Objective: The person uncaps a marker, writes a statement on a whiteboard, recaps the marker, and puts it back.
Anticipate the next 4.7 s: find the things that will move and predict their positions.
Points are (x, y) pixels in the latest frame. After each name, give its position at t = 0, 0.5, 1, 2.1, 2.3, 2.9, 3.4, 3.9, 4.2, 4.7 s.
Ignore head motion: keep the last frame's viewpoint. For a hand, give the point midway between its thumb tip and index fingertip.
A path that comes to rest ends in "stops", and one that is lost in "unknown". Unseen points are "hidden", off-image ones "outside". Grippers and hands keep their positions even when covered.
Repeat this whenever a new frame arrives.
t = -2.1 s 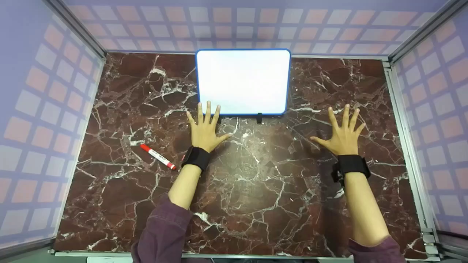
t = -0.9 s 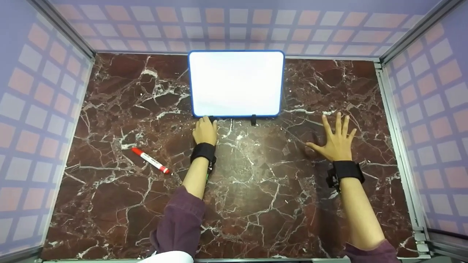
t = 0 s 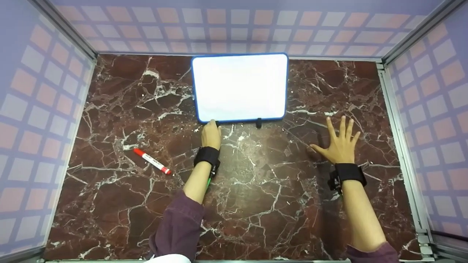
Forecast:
blue-framed whiteboard: (241, 88) (248, 94) (258, 103) (266, 114) stops
red and white marker: (154, 162) (154, 162) (154, 162) (154, 162) (154, 162) (154, 162) (156, 163) (163, 155) (172, 143) (210, 132)
left hand: (215, 123) (221, 128) (229, 137) (231, 146) (217, 135) (165, 141) (150, 158) (156, 150) (166, 139) (203, 129)

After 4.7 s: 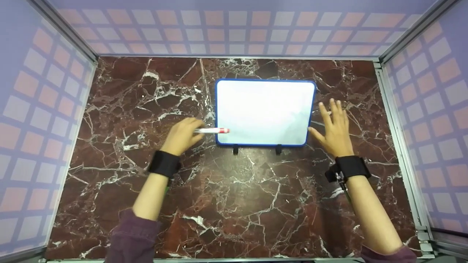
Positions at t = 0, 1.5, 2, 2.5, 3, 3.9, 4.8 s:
red and white marker: (208, 131) (262, 142) (265, 142) (263, 146) (263, 145) (268, 140) (294, 125)
red marker cap: hidden hidden (249, 140) (248, 145) (248, 144) (242, 137) (191, 129)
left hand: (202, 128) (253, 139) (247, 139) (246, 145) (247, 144) (240, 138) (190, 127)
right hand: (311, 114) (265, 140) (266, 140) (263, 143) (264, 143) (271, 138) (295, 123)

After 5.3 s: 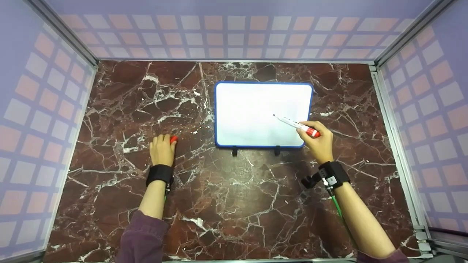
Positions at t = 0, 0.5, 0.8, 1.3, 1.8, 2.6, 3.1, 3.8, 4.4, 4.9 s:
red and white marker: (296, 126) (298, 125) (299, 122) (295, 120) (287, 119) (256, 116) (244, 113) (238, 115) (236, 123) (237, 125)
left hand: (172, 136) (170, 139) (171, 136) (190, 128) (207, 129) (214, 131) stops
right hand: (296, 123) (298, 123) (299, 121) (295, 117) (281, 115) (248, 111) (236, 108) (230, 109) (229, 117) (230, 120)

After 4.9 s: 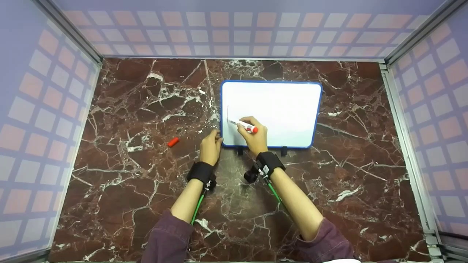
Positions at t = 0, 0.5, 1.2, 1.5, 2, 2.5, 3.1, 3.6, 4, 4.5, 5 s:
red and white marker: (244, 125) (243, 122) (248, 122) (251, 123) (253, 117) (251, 118) (251, 127) (250, 129) (254, 126) (254, 126) (258, 124)
right hand: (236, 120) (235, 117) (241, 117) (244, 116) (245, 111) (245, 113) (244, 121) (244, 124) (247, 120) (249, 120) (252, 119)

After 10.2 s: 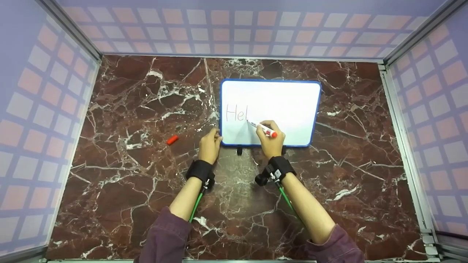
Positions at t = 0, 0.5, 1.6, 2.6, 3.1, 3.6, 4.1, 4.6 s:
red and white marker: (263, 128) (268, 119) (265, 124) (268, 128) (272, 127) (270, 128) (270, 125) (273, 126)
right hand: (258, 122) (261, 113) (260, 118) (263, 123) (267, 122) (265, 122) (265, 119) (268, 119)

